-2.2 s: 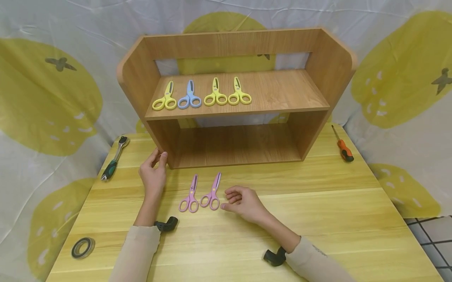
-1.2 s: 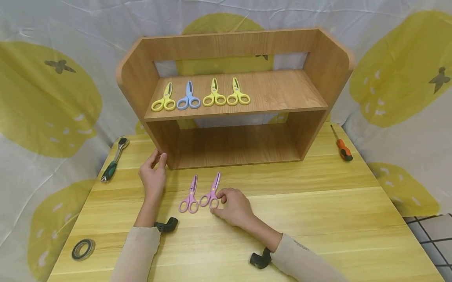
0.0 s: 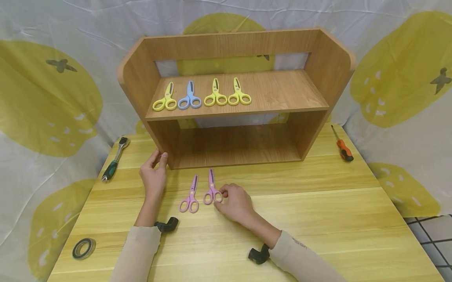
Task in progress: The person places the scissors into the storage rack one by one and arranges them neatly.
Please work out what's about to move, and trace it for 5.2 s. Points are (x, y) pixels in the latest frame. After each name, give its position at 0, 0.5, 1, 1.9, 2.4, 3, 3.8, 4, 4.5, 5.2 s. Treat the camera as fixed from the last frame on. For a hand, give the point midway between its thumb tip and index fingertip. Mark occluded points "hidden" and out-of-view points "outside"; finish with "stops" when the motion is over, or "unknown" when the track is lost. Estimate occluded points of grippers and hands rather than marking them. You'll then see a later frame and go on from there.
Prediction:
pink scissors: (213, 190) (218, 186) (226, 183) (260, 141) (275, 91) (266, 91) (260, 93) stops
right hand: (212, 199) (218, 193) (227, 188) (267, 152) (280, 97) (268, 91) (263, 100) (264, 99) (273, 110) (223, 176)

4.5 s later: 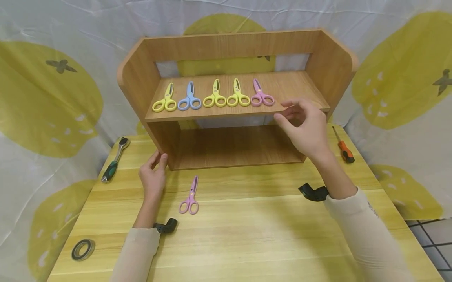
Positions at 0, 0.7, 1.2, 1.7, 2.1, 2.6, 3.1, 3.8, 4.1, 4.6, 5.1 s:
pink scissors: (191, 197) (191, 197) (191, 197) (191, 197) (191, 197) (191, 197) (192, 197) (198, 192) (202, 191) (209, 188) (232, 176)
right hand: (273, 111) (223, 178) (202, 199) (199, 201) (193, 205) (188, 211) (188, 207) (196, 198) (200, 197) (209, 195) (235, 185)

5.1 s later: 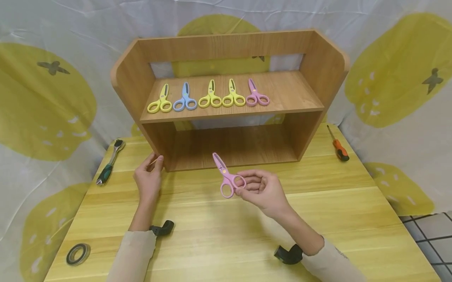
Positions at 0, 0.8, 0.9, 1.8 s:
pink scissors: (228, 176) (288, 92) (288, 89) (282, 90)
right hand: (232, 185) (291, 102) (291, 96) (283, 90)

